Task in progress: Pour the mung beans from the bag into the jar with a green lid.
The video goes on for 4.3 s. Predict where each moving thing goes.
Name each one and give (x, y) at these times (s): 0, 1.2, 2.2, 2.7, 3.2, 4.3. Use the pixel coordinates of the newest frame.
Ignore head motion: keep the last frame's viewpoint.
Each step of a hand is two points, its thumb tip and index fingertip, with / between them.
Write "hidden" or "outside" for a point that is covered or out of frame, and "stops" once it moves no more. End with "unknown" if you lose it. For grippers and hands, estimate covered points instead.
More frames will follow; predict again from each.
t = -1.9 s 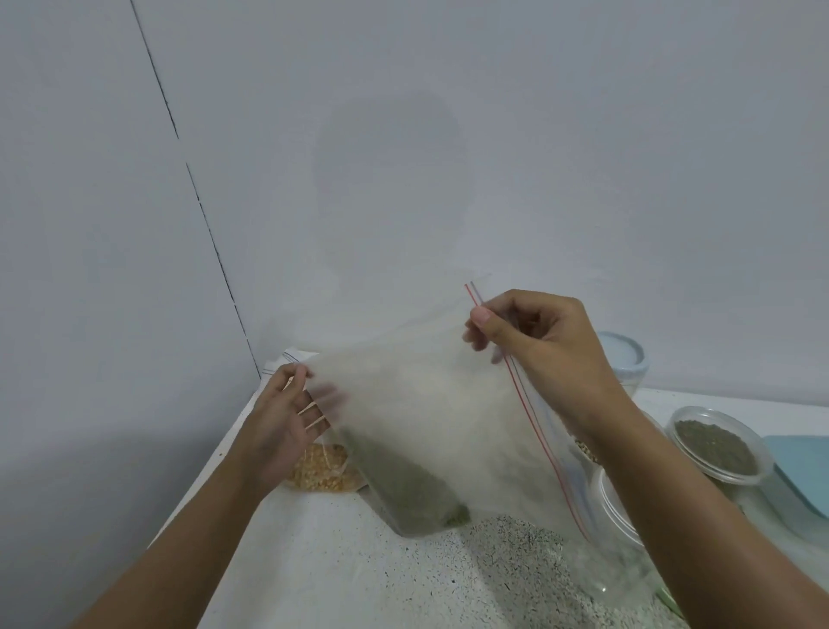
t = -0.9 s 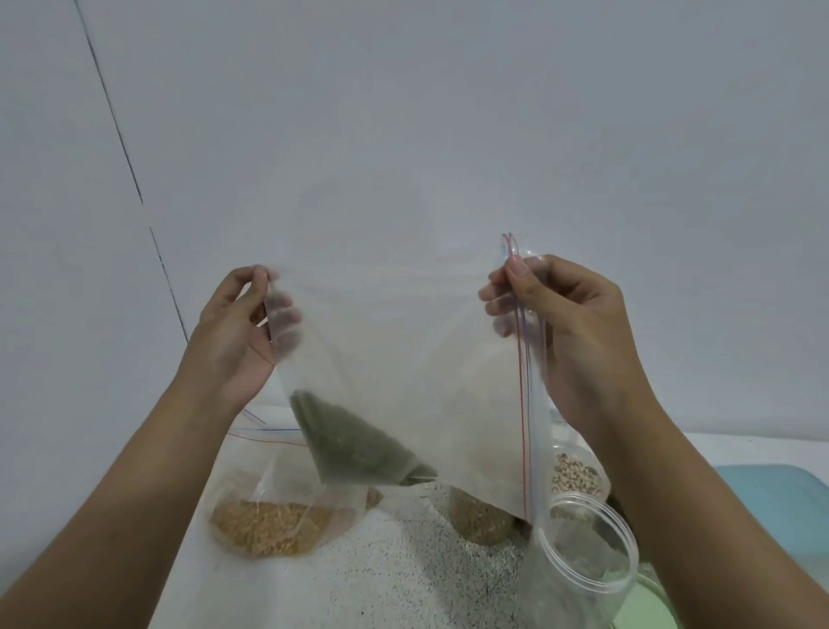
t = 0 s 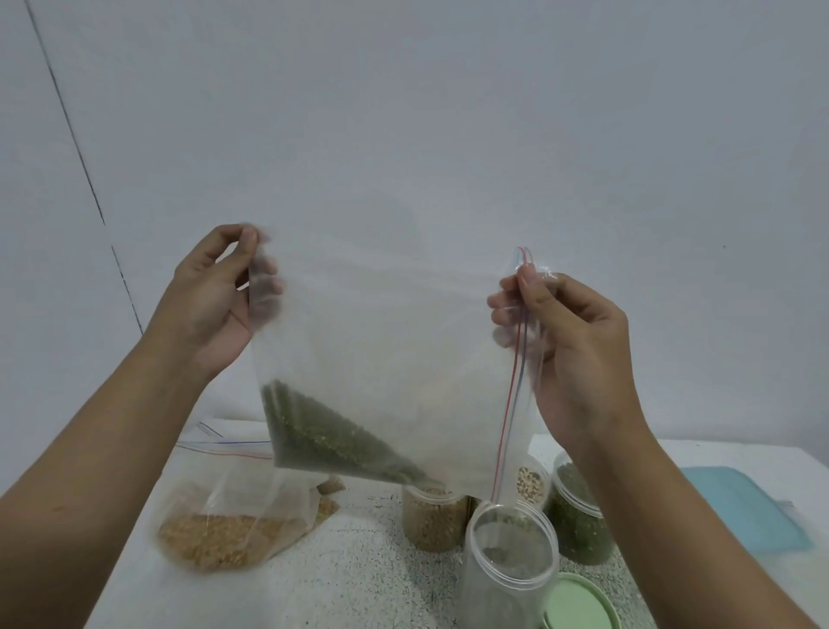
clear zip bag for mung beans: (391, 366) (424, 391) (434, 389) (444, 384) stops
left hand: (257, 229)/(267, 237) (300, 228)/(312, 235) (338, 214)/(346, 225) (349, 206)/(356, 220) (349, 202)/(357, 216) (360, 195)/(368, 209)
right hand: (522, 278)/(504, 292) (577, 318)/(570, 332) (595, 332)/(591, 340) (608, 337)/(603, 340) (603, 333)/(601, 337) (610, 333)/(606, 335)

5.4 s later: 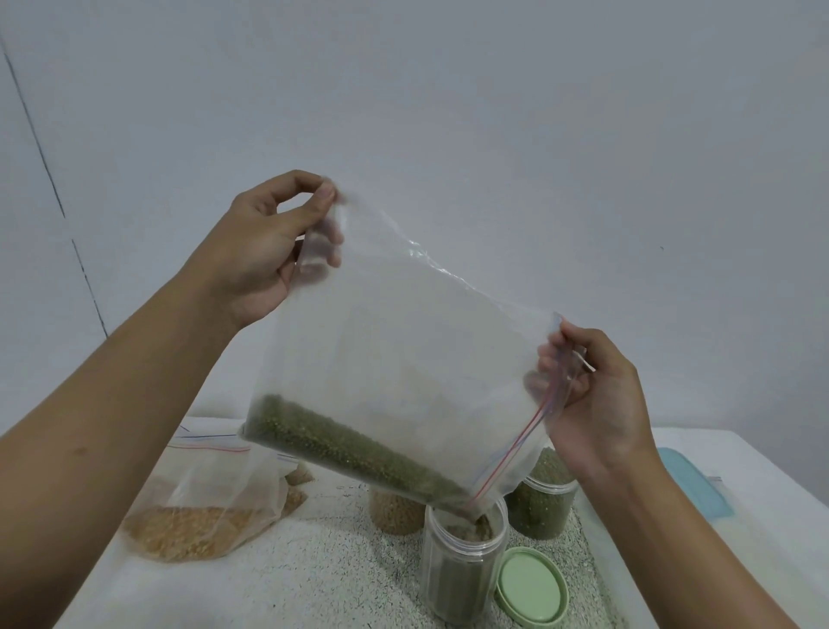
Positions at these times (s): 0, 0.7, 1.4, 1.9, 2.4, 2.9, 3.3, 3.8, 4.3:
left hand: (334, 185)/(342, 201) (339, 180)/(346, 197) (352, 186)/(358, 202) (352, 184)/(357, 200) (351, 181)/(359, 197) (365, 172)/(367, 190) (368, 168)/(371, 187) (375, 180)/(377, 196) (381, 182)/(381, 202)
right hand: (551, 325)/(547, 320) (552, 319)/(549, 318) (551, 325)/(550, 326) (549, 324)/(548, 319) (547, 323)/(545, 319) (553, 322)/(554, 323) (558, 324)/(557, 322) (566, 322)/(560, 327) (562, 325)/(562, 355)

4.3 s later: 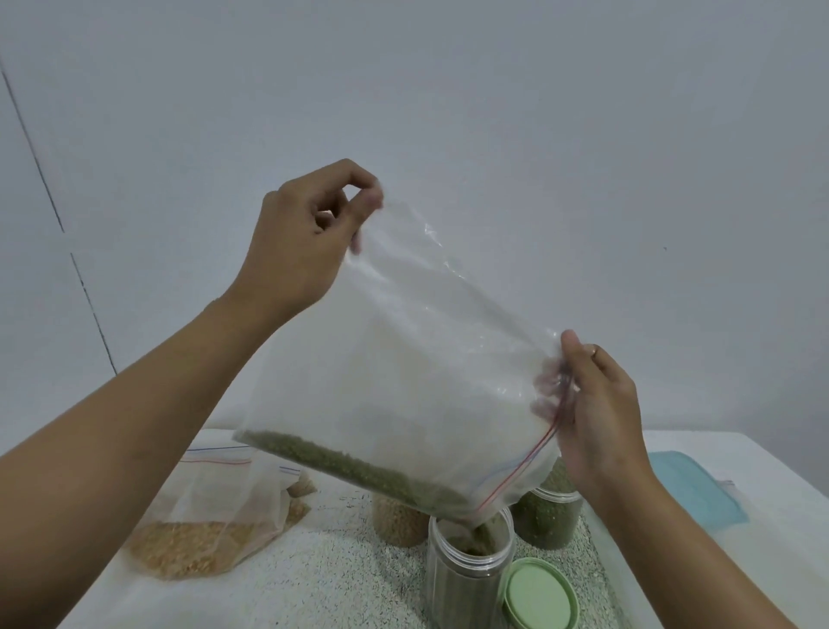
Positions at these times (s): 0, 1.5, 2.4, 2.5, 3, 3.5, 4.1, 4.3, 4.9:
clear zip bag for mung beans: (412, 376) (407, 372) (408, 379) (403, 387) (407, 391) (421, 391) (475, 366) (471, 375) (450, 388)
left hand: (375, 189)/(375, 210) (421, 179)/(408, 199) (419, 180)/(408, 201) (419, 195)/(409, 214) (409, 199)/(424, 221) (341, 363)/(337, 377) (440, 268)/(392, 285) (445, 292)/(397, 308) (382, 307)/(368, 330)
right hand: (564, 331)/(565, 361) (554, 320)/(552, 357) (555, 324)/(553, 363) (544, 332)/(548, 372) (551, 357)/(543, 392) (575, 367)/(553, 393) (604, 378)/(569, 395) (615, 374)/(578, 395) (606, 379)/(569, 401)

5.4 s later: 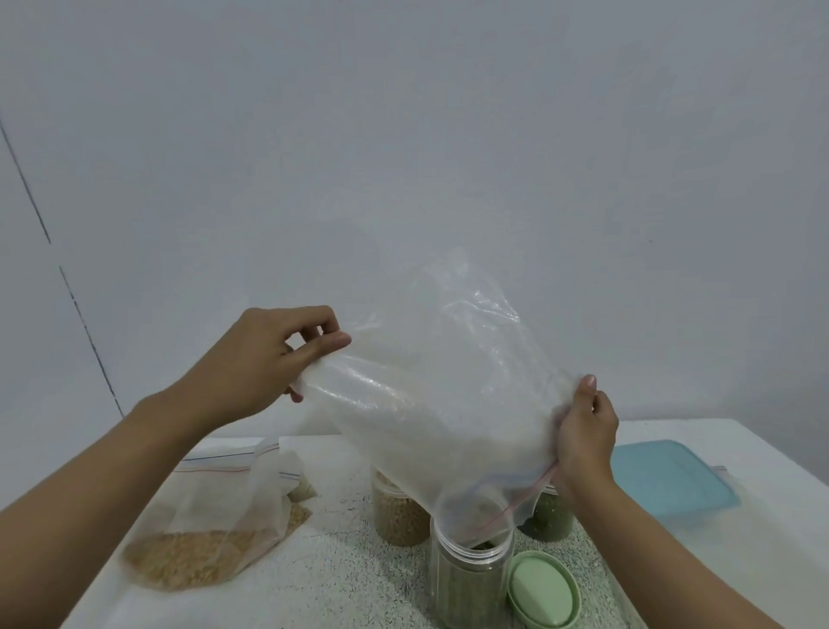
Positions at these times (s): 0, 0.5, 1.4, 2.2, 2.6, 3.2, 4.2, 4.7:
clear zip bag for mung beans: (447, 396) (445, 393) (460, 396) (453, 406) (442, 402) (441, 408) (437, 404) (446, 428)
left hand: (347, 334)/(336, 351) (374, 294)/(368, 318) (367, 324)/(372, 333) (340, 337)/(361, 314) (333, 334)/(353, 330) (323, 303)/(333, 313) (306, 330)/(304, 334) (339, 489)/(332, 499)
right hand: (591, 373)/(563, 396) (587, 364)/(565, 394) (603, 373)/(578, 403) (598, 372)/(577, 403) (590, 371)/(565, 393) (589, 371)/(569, 400) (587, 364)/(570, 392) (482, 292)/(491, 310)

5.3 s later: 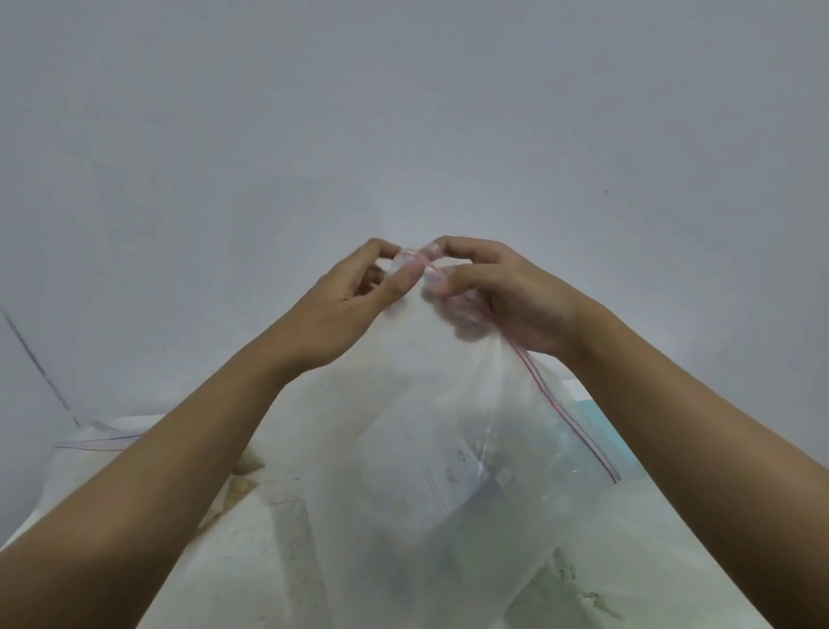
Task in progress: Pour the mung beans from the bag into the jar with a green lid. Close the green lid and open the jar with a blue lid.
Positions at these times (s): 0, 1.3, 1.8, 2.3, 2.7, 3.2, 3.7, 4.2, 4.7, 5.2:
clear zip bag for mung beans: (434, 447) (710, 460) (704, 497) (691, 507) (680, 492) (663, 505) stops
rectangular container with teal lid: (589, 441) (589, 441) (589, 441) (618, 431) (603, 341) (625, 380) (608, 441) stops
left hand: (416, 262)/(421, 271) (551, 349)/(572, 366) (569, 460)/(564, 440) (592, 446)/(577, 443) (565, 350)/(560, 344) (576, 388)/(572, 384) (565, 450)/(556, 449) (571, 398)/(572, 402) (439, 441)/(438, 439) (425, 529)/(406, 442)
right hand: (431, 291)/(412, 275) (670, 372)/(675, 382) (672, 404)/(668, 409) (666, 407)/(658, 417) (652, 407)/(660, 410) (650, 421)/(649, 419) (654, 402)/(650, 384) (593, 402)/(599, 412) (479, 509)/(476, 501) (479, 559)/(459, 513)

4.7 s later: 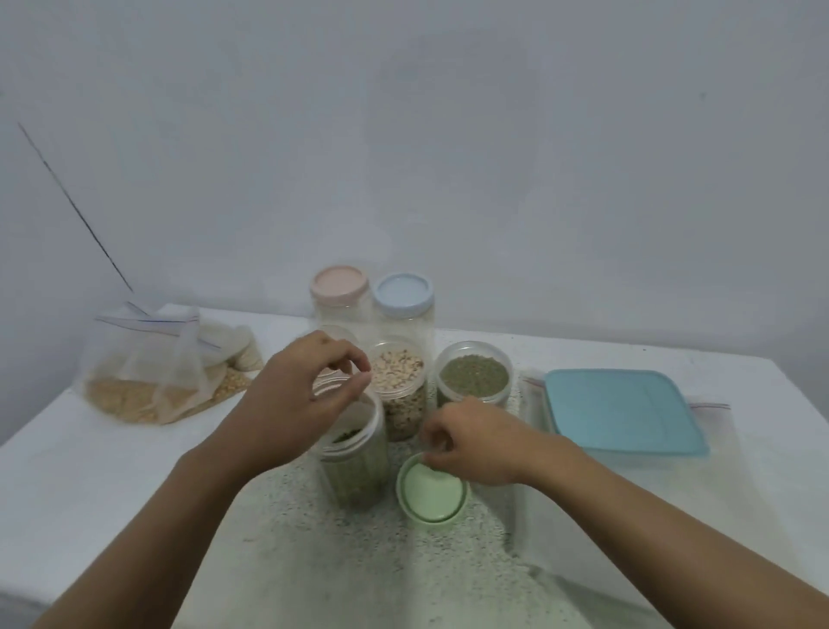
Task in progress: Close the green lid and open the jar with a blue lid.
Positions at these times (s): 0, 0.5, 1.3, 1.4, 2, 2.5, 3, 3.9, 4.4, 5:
round green lid: (433, 490) (427, 496) (302, 381) (296, 378) (283, 404) stops
clear jar for the green lid: (350, 447) (332, 442) (306, 435) (312, 437) (303, 440) (314, 440) (315, 441) stops
left hand: (370, 378)/(371, 376) (334, 460)/(351, 373) (307, 457)/(319, 368) (313, 456)/(320, 369) (304, 459)/(322, 389) (313, 458)/(325, 395) (313, 463)/(325, 394) (317, 464)/(332, 407) (318, 467)/(329, 401) (317, 468)/(327, 397)
right hand: (418, 454)/(422, 445) (419, 499)/(416, 451) (257, 399)/(279, 383) (247, 398)/(279, 377) (245, 427)/(249, 384) (244, 423)/(250, 393) (222, 421)/(247, 374) (227, 410)/(278, 364) (255, 443)/(239, 385) (257, 436)/(247, 372)

